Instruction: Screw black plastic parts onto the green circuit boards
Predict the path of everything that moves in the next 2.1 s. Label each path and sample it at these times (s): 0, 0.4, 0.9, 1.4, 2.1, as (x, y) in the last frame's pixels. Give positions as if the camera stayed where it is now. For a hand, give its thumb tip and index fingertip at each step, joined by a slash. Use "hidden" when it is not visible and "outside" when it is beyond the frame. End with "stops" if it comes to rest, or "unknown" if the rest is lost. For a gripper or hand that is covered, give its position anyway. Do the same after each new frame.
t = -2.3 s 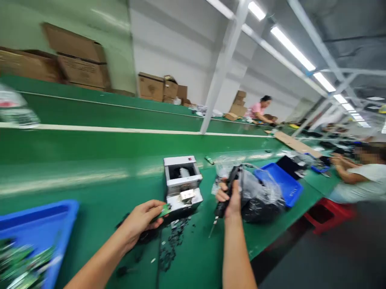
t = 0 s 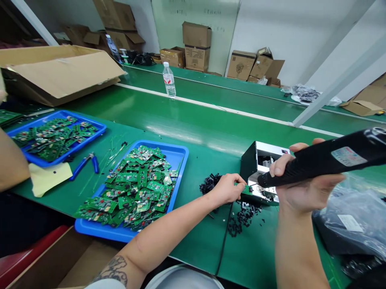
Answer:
black electric screwdriver: (323, 159) (318, 158) (316, 158) (312, 160) (338, 179)
right hand: (347, 176)/(319, 141) (338, 173)/(311, 142) (336, 176)/(309, 144) (325, 177)/(301, 145) (365, 198)/(337, 162)

